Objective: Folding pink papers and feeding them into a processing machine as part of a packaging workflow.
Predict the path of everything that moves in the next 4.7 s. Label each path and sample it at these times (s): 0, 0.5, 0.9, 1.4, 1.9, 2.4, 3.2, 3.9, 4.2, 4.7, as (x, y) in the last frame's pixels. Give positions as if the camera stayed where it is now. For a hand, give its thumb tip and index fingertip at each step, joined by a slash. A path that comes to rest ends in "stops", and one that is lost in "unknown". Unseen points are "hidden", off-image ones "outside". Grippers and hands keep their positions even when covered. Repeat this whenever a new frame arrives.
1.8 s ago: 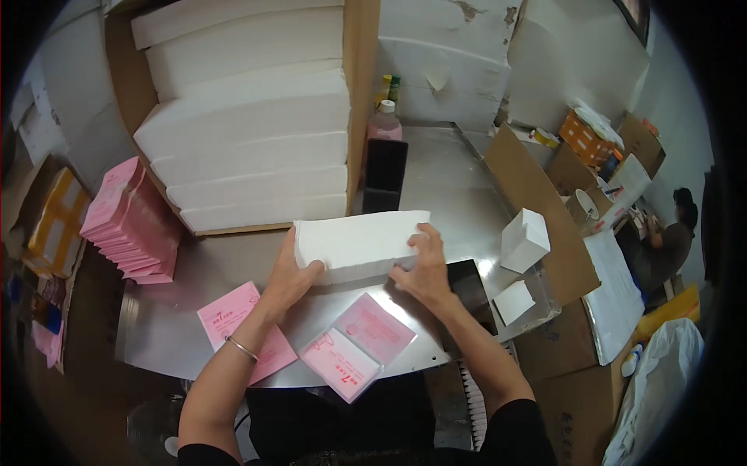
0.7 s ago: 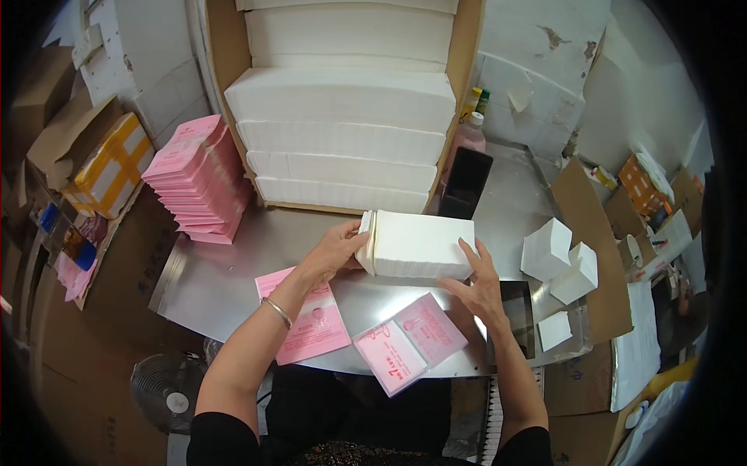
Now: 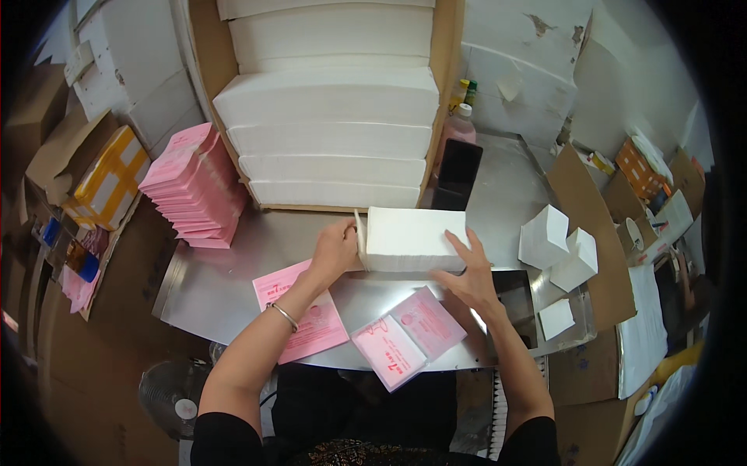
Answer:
white tissue stack: (417, 240) (495, 220) (517, 228) (527, 233) (557, 249) (568, 239) stops
white tissue stack: hidden (404, 241) (469, 232) (510, 226) (556, 217) stops
white tissue stack: (543, 236) (543, 236) (543, 236) (552, 242) (565, 277) (574, 264) stops
white tissue stack: (575, 261) (575, 261) (575, 261) (577, 256) (568, 308) (578, 294) stops
thin pile of white tissues: (557, 318) (557, 318) (563, 313) (583, 276) (561, 336) (606, 337) hidden hidden hidden hidden
folded white tissue: (360, 235) (328, 237) (328, 237) (328, 237) (328, 237) (345, 228) (420, 281) (472, 351) (474, 357) (613, 308)
left hand: (363, 230)/(356, 218) (395, 260)/(366, 213) (439, 246)/(427, 221) (488, 222)/(486, 230) (543, 219)/(524, 205) (358, 250)/(347, 232) (403, 289)/(406, 282) (445, 348)/(451, 345) (442, 350)/(451, 354) (420, 347)/(425, 345)
right hand: (435, 275)/(448, 233) (482, 252)/(488, 232) (524, 330)/(538, 314) (586, 275)/(583, 263) (561, 340)/(554, 339) (607, 351)/(607, 350) (523, 305)/(539, 282) (492, 334)/(473, 335) (492, 336)/(475, 336) (610, 319)/(609, 316)

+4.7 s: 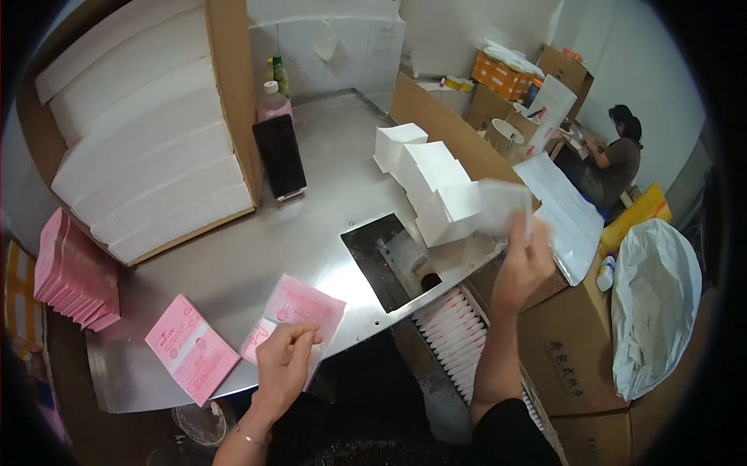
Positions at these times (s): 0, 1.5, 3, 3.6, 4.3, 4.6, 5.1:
pink tissue wrapper: (294, 326) (305, 315) (316, 316) (389, 256) hidden hidden hidden
left hand: (313, 335)/(318, 331) (330, 334)/(306, 321) (322, 351)/(305, 310) (302, 452)/(307, 444) outside (285, 463)/(280, 464) (202, 338)/(187, 320)
right hand: (512, 220)/(509, 218) (450, 209)/(459, 213) (326, 345)/(312, 326) (378, 307)/(374, 300) (321, 456)/(317, 453) (353, 386)/(341, 380) (443, 216)/(451, 213)

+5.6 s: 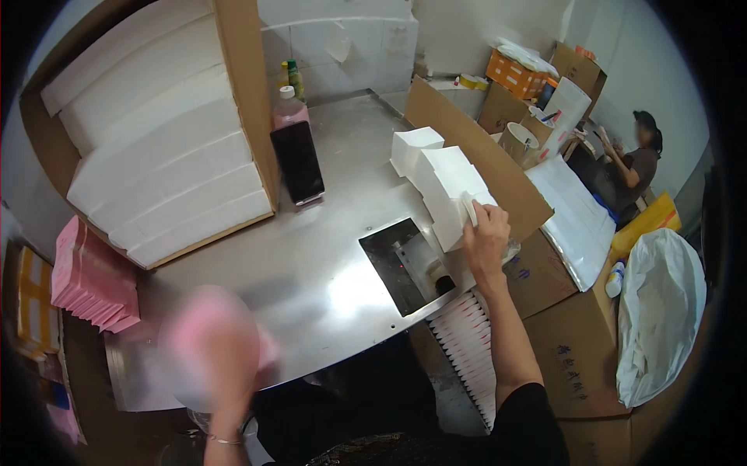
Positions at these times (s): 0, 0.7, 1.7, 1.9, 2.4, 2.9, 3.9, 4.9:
pink tissue wrapper: (214, 332) (328, 312) (346, 295) (400, 268) (426, 267) hidden hidden hidden
pink tissue wrapper: hidden hidden hidden hidden (264, 330) (350, 310) hidden hidden
pink tissue wrapper: hidden hidden hidden hidden hidden hidden (357, 311) (422, 268)
left hand: (250, 338)/(247, 331) (336, 334)/(324, 307) (355, 340)/(342, 296) (322, 364)/(327, 356) (270, 353)/(271, 342) (358, 342)/(339, 304) (355, 331)/(342, 316) (220, 366)/(218, 357)
right hand: (469, 221)/(474, 202) (392, 280)/(393, 278) (346, 300)/(347, 290) (398, 273)/(396, 268) (465, 227)/(467, 219) (351, 315)/(348, 305) (470, 230)/(470, 212) (456, 225)/(462, 223)

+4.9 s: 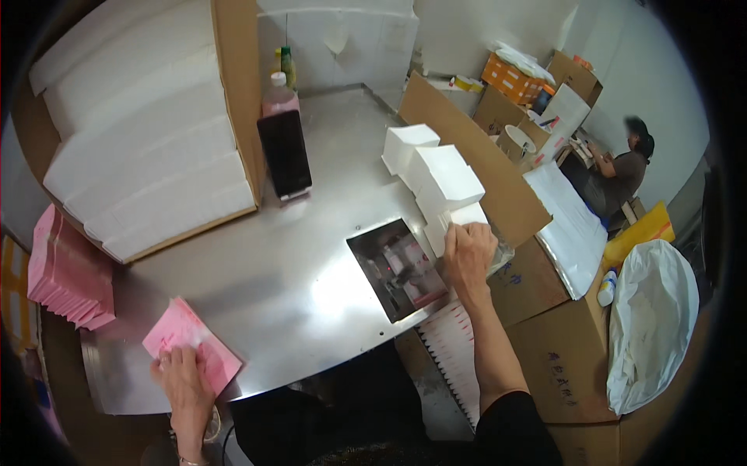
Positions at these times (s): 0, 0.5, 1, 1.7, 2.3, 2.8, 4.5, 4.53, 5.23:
flat stack of pink wrappers: (193, 348) (191, 354) (191, 354) (191, 354) (192, 344) (223, 313) (196, 329) stops
pink tissue wrapper: (189, 343) (325, 318) (309, 320) (332, 318) (409, 283) (409, 283) hidden hidden hidden
pink tissue wrapper: hidden hidden hidden hidden (190, 341) (222, 308) (348, 278) (359, 277) (418, 272)
left hand: (198, 370)/(196, 360) (340, 358)/(328, 321) (337, 333)/(324, 301) (327, 348)/(323, 306) (217, 356)/(192, 324) (230, 334)/(227, 323) (318, 330)/(311, 286) (300, 330)/(289, 289) (232, 341)/(233, 334)
right hand: (450, 226)/(456, 225) (351, 359)/(336, 336) (441, 237)/(453, 220) (340, 352)/(330, 332) (444, 238)/(449, 228) (464, 235)/(464, 220) (345, 281)/(344, 271) (355, 276)/(355, 268) (453, 237)/(455, 240)

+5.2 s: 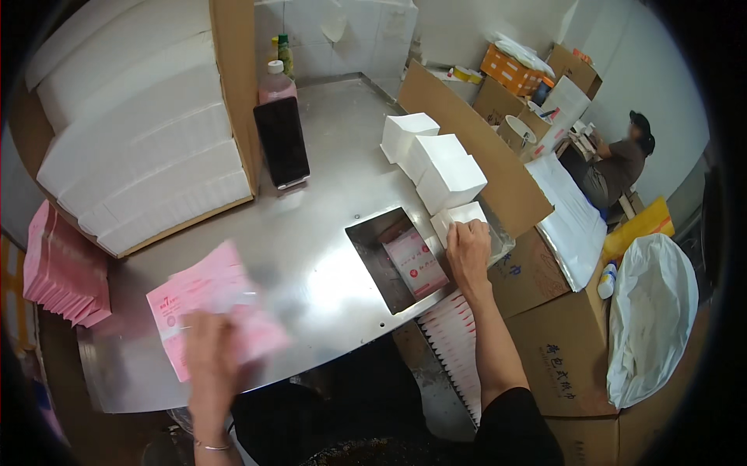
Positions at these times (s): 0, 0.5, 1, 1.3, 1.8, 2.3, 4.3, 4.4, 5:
pink tissue wrapper: (229, 305) (342, 308) (322, 300) (321, 299) (336, 307) (392, 273) hidden hidden hidden
pink tissue wrapper: hidden hidden hidden hidden hidden hidden (361, 300) (362, 302) (345, 284)
left hand: (228, 335)/(229, 328) (341, 333)/(336, 317) (337, 327)/(328, 292) (343, 321)/(318, 293) (326, 342)/(317, 296) (198, 341)/(196, 334) (356, 339)/(341, 300) (356, 340)/(337, 295) (362, 313)/(343, 288)
right hand: (451, 227)/(453, 230) (417, 273)/(411, 255) (403, 265)/(403, 249) (451, 231)/(455, 230) (341, 348)/(327, 331) (411, 253)/(415, 251) (371, 321)/(360, 307) (363, 326)/(353, 311) (474, 219)/(478, 218)

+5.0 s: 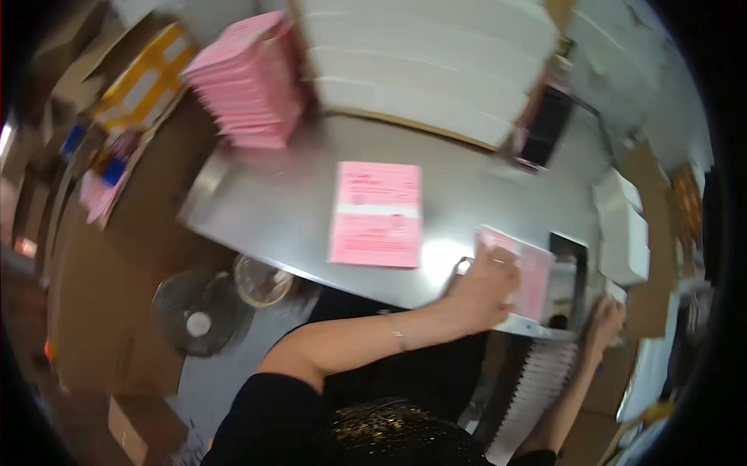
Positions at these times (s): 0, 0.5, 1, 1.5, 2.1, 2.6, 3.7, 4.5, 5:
pink tissue wrapper: (511, 274) (491, 275) (495, 292) (494, 294) (493, 295) (496, 295) (496, 295) (494, 293) (502, 252)
left hand: (505, 306)/(508, 276) (481, 299)/(481, 274) (474, 313)/(491, 289) (472, 310)/(489, 289) (465, 311)/(483, 283) (469, 311)/(488, 284) (467, 311)/(486, 283) (467, 307)/(484, 282) (469, 300)/(497, 264)
right hand: (606, 298)/(608, 299) (595, 301)/(603, 290) (616, 306)/(627, 287) (590, 296)/(594, 292) (618, 314)/(631, 294) (589, 296)/(600, 287) (594, 295)/(597, 292) (613, 302)/(615, 295) (493, 255)/(499, 239)

